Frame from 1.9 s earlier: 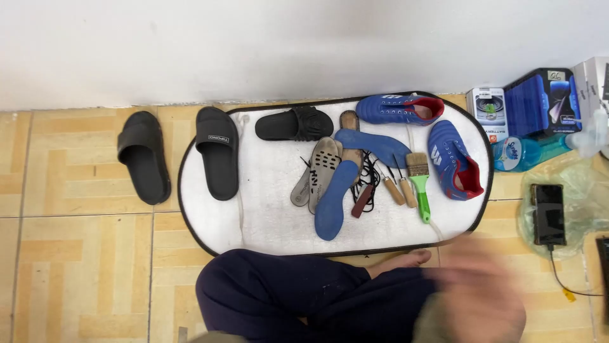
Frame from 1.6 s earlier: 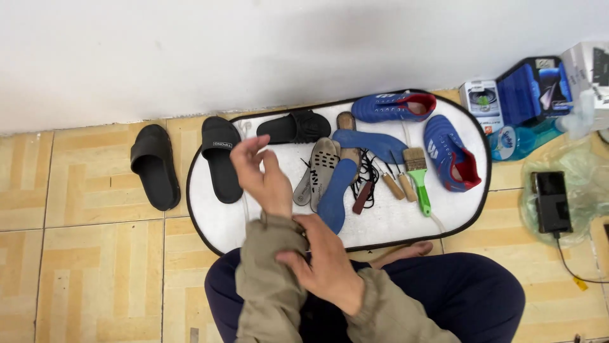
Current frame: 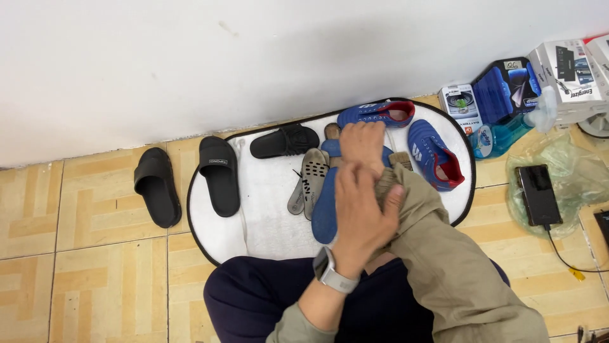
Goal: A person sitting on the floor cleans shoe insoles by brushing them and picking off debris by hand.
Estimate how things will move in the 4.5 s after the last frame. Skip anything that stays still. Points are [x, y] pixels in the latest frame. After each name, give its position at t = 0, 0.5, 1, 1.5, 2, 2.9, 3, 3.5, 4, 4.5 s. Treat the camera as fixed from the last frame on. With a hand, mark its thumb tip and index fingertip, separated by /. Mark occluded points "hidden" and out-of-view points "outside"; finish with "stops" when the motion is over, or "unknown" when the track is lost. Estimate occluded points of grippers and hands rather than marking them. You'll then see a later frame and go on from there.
pair of grey insoles threaded with black lace: [311, 182] [311, 182] [311, 182] [304, 185] [314, 195] [304, 197] [304, 197] stops
paintbrush with green handle: [401, 161] [401, 161] [401, 161] [401, 161] [401, 161] [375, 158] [343, 174] [361, 154] [359, 154] [360, 160]
awl with dark red handle: [350, 200] [350, 200] [350, 200] [359, 185] [352, 164] stops
left hand: [396, 185]/[372, 177] [419, 226]/[415, 237] [417, 274]/[426, 268] [311, 195]/[303, 192] [311, 202]/[311, 201] [305, 212]/[318, 190] [303, 206]/[322, 194] [291, 185]/[323, 194] [293, 190]/[323, 201] [290, 186]/[323, 200]
right hand: [353, 135]/[353, 138] [388, 123]/[379, 120] [381, 127]/[376, 128] [357, 194]/[366, 195] [318, 198]/[317, 183] [390, 175]/[394, 177] [366, 183]/[362, 190] [350, 198]/[347, 198] [374, 169]/[374, 171] [373, 183]/[372, 162]

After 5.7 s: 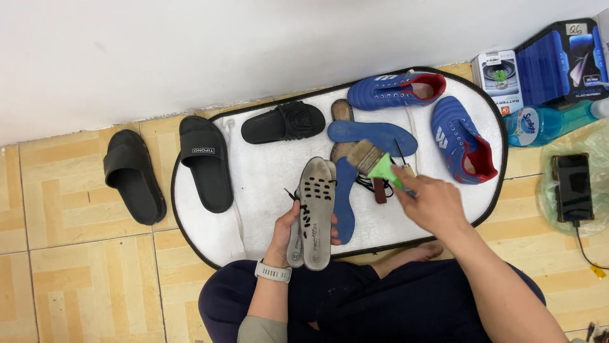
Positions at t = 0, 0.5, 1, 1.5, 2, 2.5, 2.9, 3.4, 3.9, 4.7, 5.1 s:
pair of grey insoles threaded with black lace: [315, 212] [312, 210] [312, 207] [319, 216] [312, 205] [304, 198] [327, 209] [306, 204] [297, 219] [302, 200] [340, 239]
paintbrush with green handle: [382, 168] [375, 168] [346, 226] [369, 199] [377, 196] [378, 196] [356, 187] [356, 202] [335, 221] [359, 192] [367, 198]
left hand: [297, 196]/[336, 210] [296, 200]/[331, 205] [296, 198]/[328, 199] [305, 200]/[333, 208] [297, 195]/[328, 196] [290, 193]/[322, 186] [316, 209]/[329, 205] [307, 211]/[298, 192] [277, 193]/[309, 190] [320, 216]/[279, 183] [334, 254]/[303, 215]
right hand: [394, 198]/[387, 181] [383, 201]/[377, 183] [373, 232]/[352, 221] [379, 221]/[376, 217] [388, 212]/[386, 212] [395, 205]/[391, 199] [379, 187]/[378, 183] [373, 213]/[368, 207] [355, 230]/[350, 226] [373, 196]/[376, 193] [352, 210]/[340, 199]

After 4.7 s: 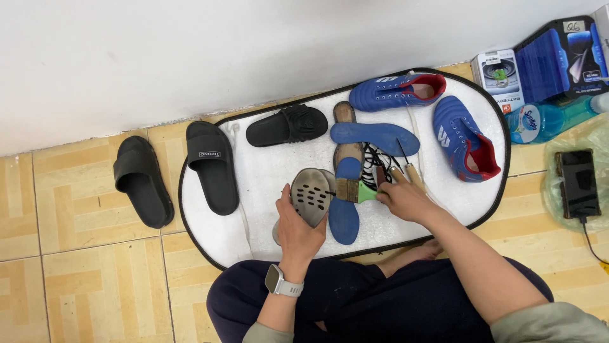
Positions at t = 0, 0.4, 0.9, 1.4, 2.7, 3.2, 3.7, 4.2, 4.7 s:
pair of grey insoles threaded with black lace: [308, 200] [346, 237] [338, 212] [346, 191] [344, 207] [344, 206] [342, 205] [344, 210] [342, 202]
left hand: [326, 216]/[286, 185] [342, 251]/[309, 214] [324, 216]/[305, 205] [331, 214]/[325, 204] [339, 227]/[339, 230] [341, 226]/[337, 230] [334, 225]/[333, 228] [340, 222]/[335, 231] [339, 220]/[340, 222]
right hand: [379, 195]/[382, 192] [357, 208]/[345, 198] [345, 212]/[350, 201] [345, 213]/[345, 213] [359, 212]/[351, 211] [349, 217]/[349, 218] [353, 224]/[356, 225] [354, 203]/[349, 185] [347, 209]/[346, 204]

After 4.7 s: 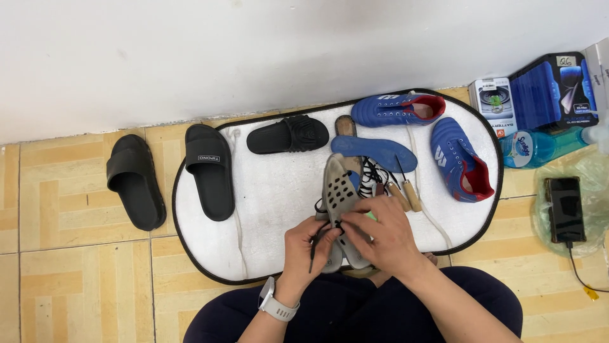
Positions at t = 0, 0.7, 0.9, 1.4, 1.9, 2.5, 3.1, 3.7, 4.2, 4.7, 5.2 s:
pair of grey insoles threaded with black lace: [342, 212] [347, 216] [347, 213] [347, 212] [345, 213] [340, 212] [336, 205] [338, 228] [343, 224] [328, 212] [327, 222]
left hand: [338, 229]/[339, 231] [345, 234]/[345, 239] [339, 236]/[346, 239] [332, 234]/[339, 236] [336, 225]/[337, 231] [332, 220]/[334, 224] [329, 237]/[344, 221] [334, 228]/[318, 208] [328, 228]/[322, 231] [319, 219]/[319, 215] [320, 214]/[314, 211]
right hand: [347, 219]/[347, 213] [355, 228]/[356, 230] [349, 229]/[347, 226] [344, 228]/[346, 223] [364, 256]/[381, 263] [361, 212]/[359, 195] [347, 234]/[342, 193] [347, 238]/[333, 199] [357, 223]/[348, 187] [342, 235]/[351, 197] [361, 228]/[340, 223]

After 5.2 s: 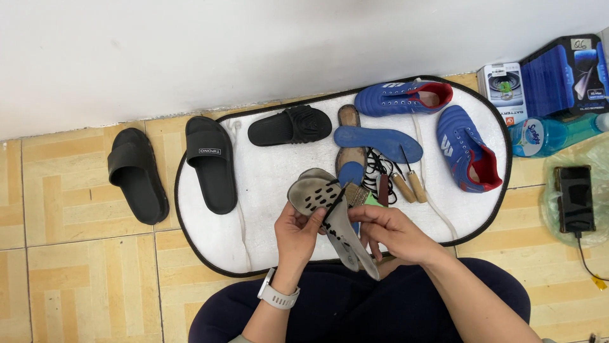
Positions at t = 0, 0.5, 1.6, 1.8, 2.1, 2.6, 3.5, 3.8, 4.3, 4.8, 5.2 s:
pair of grey insoles threaded with black lace: [330, 215] [344, 206] [340, 210] [334, 211] [329, 215] [325, 229] [333, 231] [324, 223] [322, 219] [321, 223] [327, 212]
left hand: [323, 208]/[317, 204] [350, 233]/[312, 202] [338, 224]/[336, 222] [343, 230]/[333, 228] [339, 238]/[324, 209] [311, 232]/[316, 213] [317, 235]/[323, 200] [319, 224]/[307, 189] [333, 226]/[302, 188] [335, 229]/[303, 190] [332, 232]/[306, 190]
right hand: [365, 221]/[343, 217] [357, 210]/[345, 207] [340, 228]/[344, 218] [346, 232]/[349, 227] [346, 232]/[342, 238] [340, 226]/[343, 210] [358, 203]/[355, 197] [343, 245]/[340, 215] [350, 220]/[343, 218] [345, 216]/[342, 224] [355, 217]/[357, 221]

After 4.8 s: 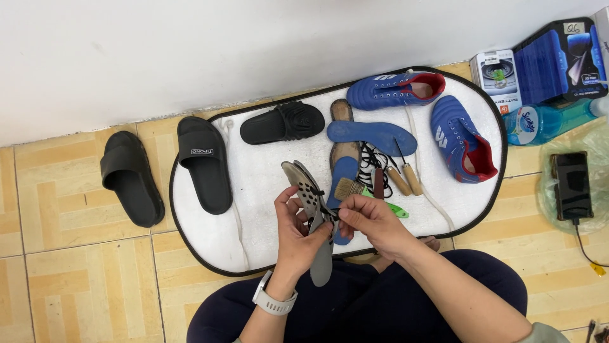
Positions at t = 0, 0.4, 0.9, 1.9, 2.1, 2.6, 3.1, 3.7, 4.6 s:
pair of grey insoles threaded with black lace: [317, 219] [322, 208] [339, 206] [320, 212] [316, 211] [324, 211] [324, 202] [331, 192] [336, 219]
left hand: [331, 225]/[297, 187] [328, 228]/[301, 187] [324, 222]/[312, 195] [331, 229]/[330, 222] [325, 228]/[326, 224] [320, 229]/[325, 219] [326, 226]/[325, 217] [329, 216]/[327, 216] [333, 229]/[327, 232]
right hand: [341, 212]/[338, 219] [351, 212]/[354, 215] [356, 190]/[353, 194] [344, 210]/[337, 212] [349, 206]/[342, 211] [353, 204]/[347, 207] [336, 230]/[336, 207] [333, 213]/[334, 207] [339, 212]/[339, 208]

